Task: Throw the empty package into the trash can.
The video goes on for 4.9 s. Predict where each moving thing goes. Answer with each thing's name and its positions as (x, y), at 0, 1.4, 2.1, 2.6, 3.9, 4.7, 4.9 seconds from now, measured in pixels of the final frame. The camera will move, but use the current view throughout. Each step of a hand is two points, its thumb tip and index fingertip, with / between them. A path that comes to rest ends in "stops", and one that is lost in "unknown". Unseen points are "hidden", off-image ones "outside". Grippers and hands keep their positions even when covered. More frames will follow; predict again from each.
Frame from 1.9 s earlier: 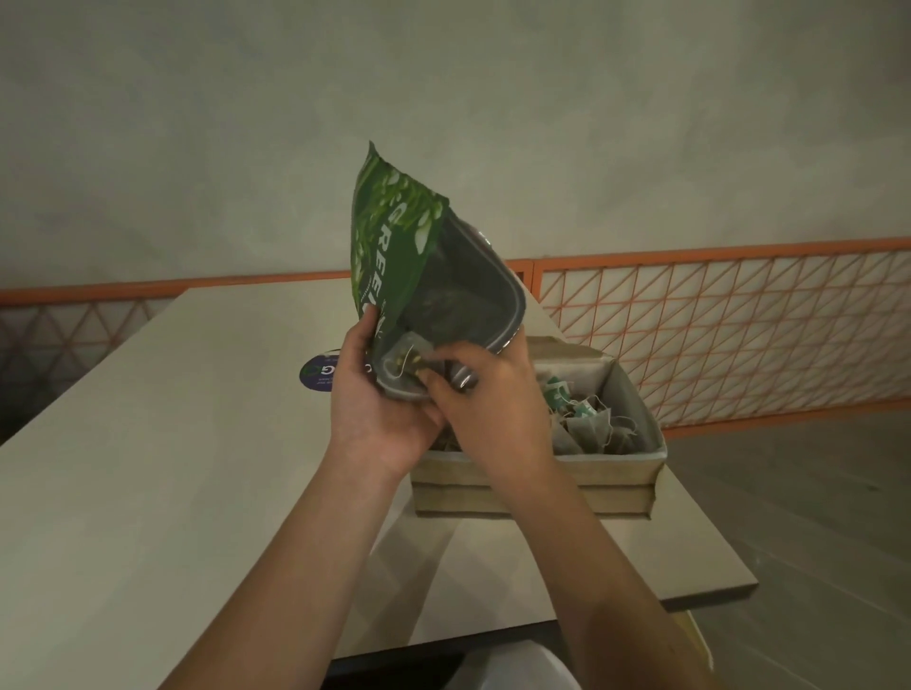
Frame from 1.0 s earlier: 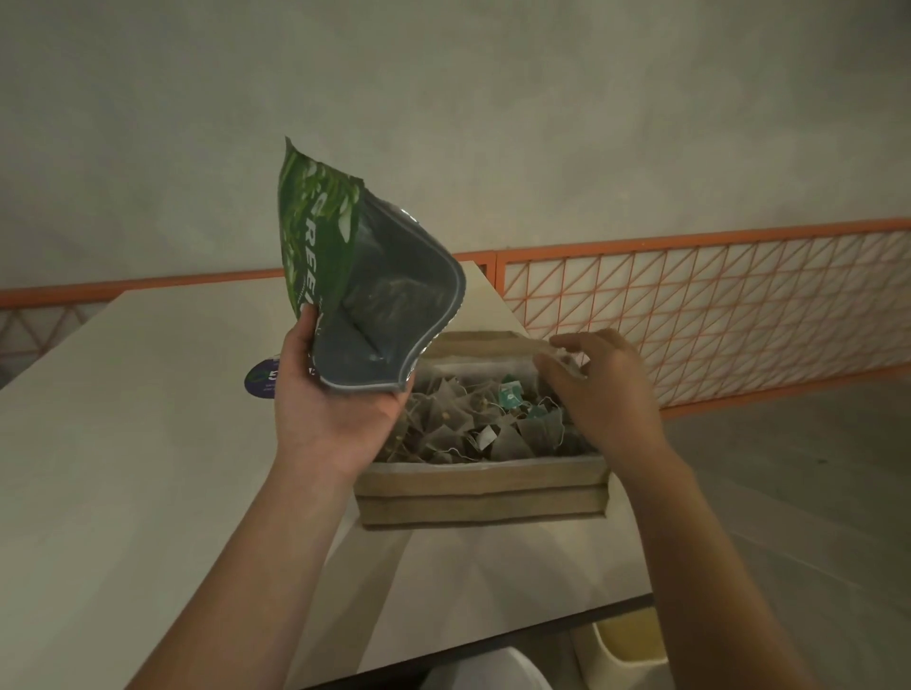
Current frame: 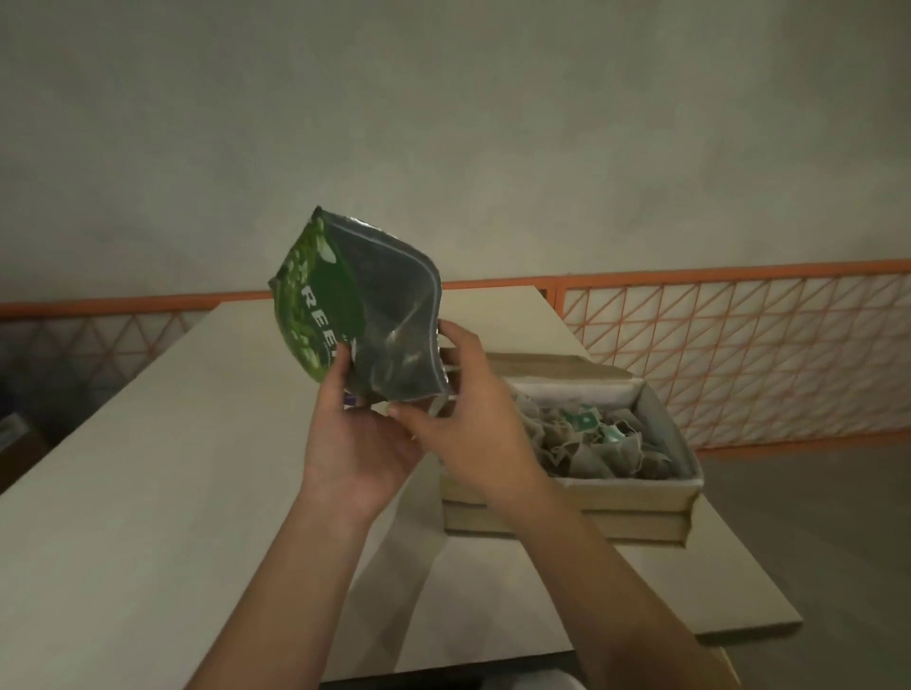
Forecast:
green tea pouch: (362, 306) (211, 394) (259, 477) (281, 470) (234, 330) (391, 250) (380, 259)
left hand: (354, 342)/(410, 346) (87, 357)/(99, 367) (150, 459)/(159, 488) (196, 481)/(203, 488) (145, 320)/(151, 301) (328, 277)/(312, 262) (359, 217)/(367, 255)
right hand: (385, 405)/(426, 326) (340, 415)/(323, 437) (359, 441)/(364, 459) (338, 448)/(340, 441) (325, 246)/(315, 256) (394, 245)/(421, 240) (399, 246)/(400, 231)

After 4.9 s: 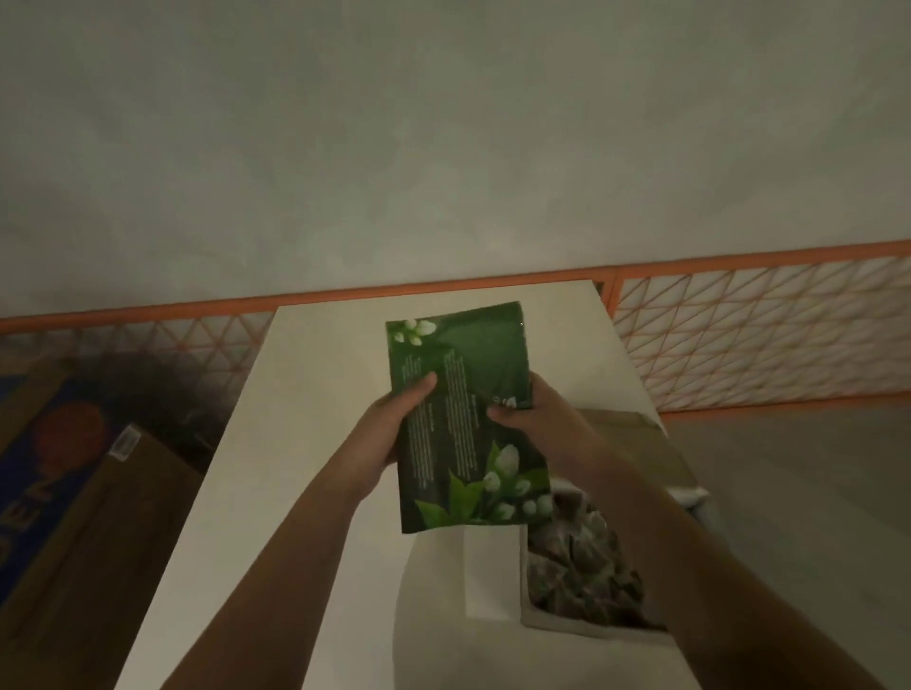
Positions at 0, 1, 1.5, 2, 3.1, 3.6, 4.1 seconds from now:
green tea pouch: (465, 420) (674, 365) outside outside (778, 618) (709, 626) (835, 649)
left hand: (444, 383)/(447, 395) (602, 371)/(587, 353) (803, 416)/(847, 449) outside/(865, 497) (753, 618)/(720, 593) (719, 610)/(704, 586) (813, 563)/(787, 546)
right hand: (484, 411)/(481, 383) (714, 369)/(698, 361) outside outside (800, 637)/(796, 632) (717, 642)/(715, 620) (825, 575)/(803, 567)

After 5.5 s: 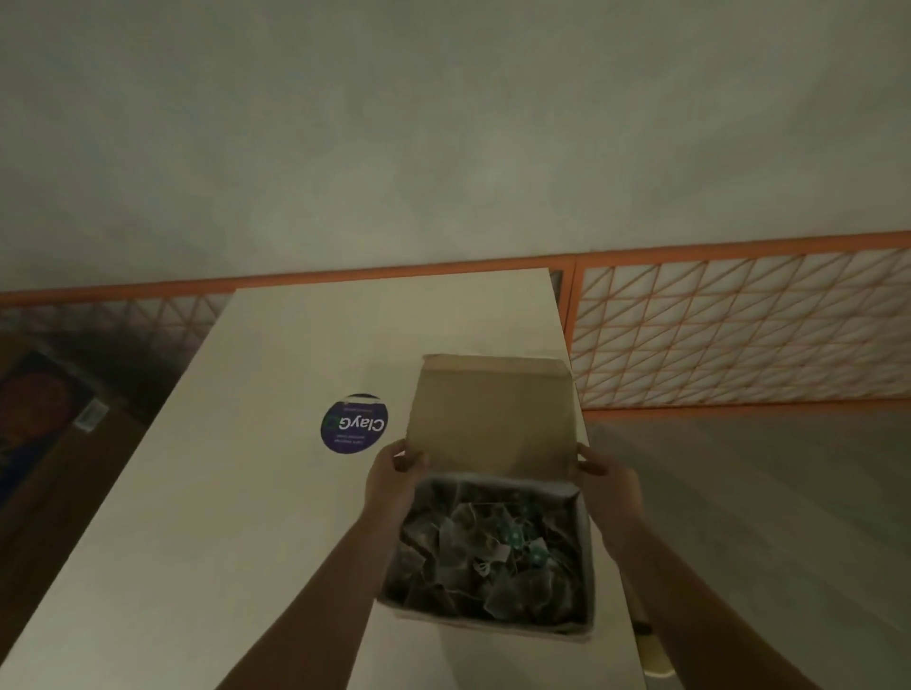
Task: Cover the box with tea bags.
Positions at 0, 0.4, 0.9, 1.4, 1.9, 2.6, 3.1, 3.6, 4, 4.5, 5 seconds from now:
striped cardboard box with lid: (491, 526) (487, 508) (482, 525) (480, 518) (475, 514) (392, 385) (392, 355) (394, 323) (400, 299) (401, 293) (399, 291)
left hand: (431, 462)/(419, 450) (377, 356)/(387, 366) (389, 519)/(392, 517) (387, 562)/(371, 544) (386, 574)/(402, 558) (319, 407)/(308, 395) (323, 363)/(318, 354) (348, 333)/(316, 301) (351, 305)/(325, 282) (351, 301)/(324, 279) (349, 298)/(328, 281)
right hand: (573, 471)/(576, 449) (539, 386)/(535, 397) (557, 537)/(552, 543) (553, 587)/(569, 556) (550, 596)/(563, 546) (431, 418)/(435, 378) (417, 366)/(426, 337) (402, 313)/(430, 298) (414, 291)/(437, 278) (419, 285)/(438, 273) (416, 282)/(433, 277)

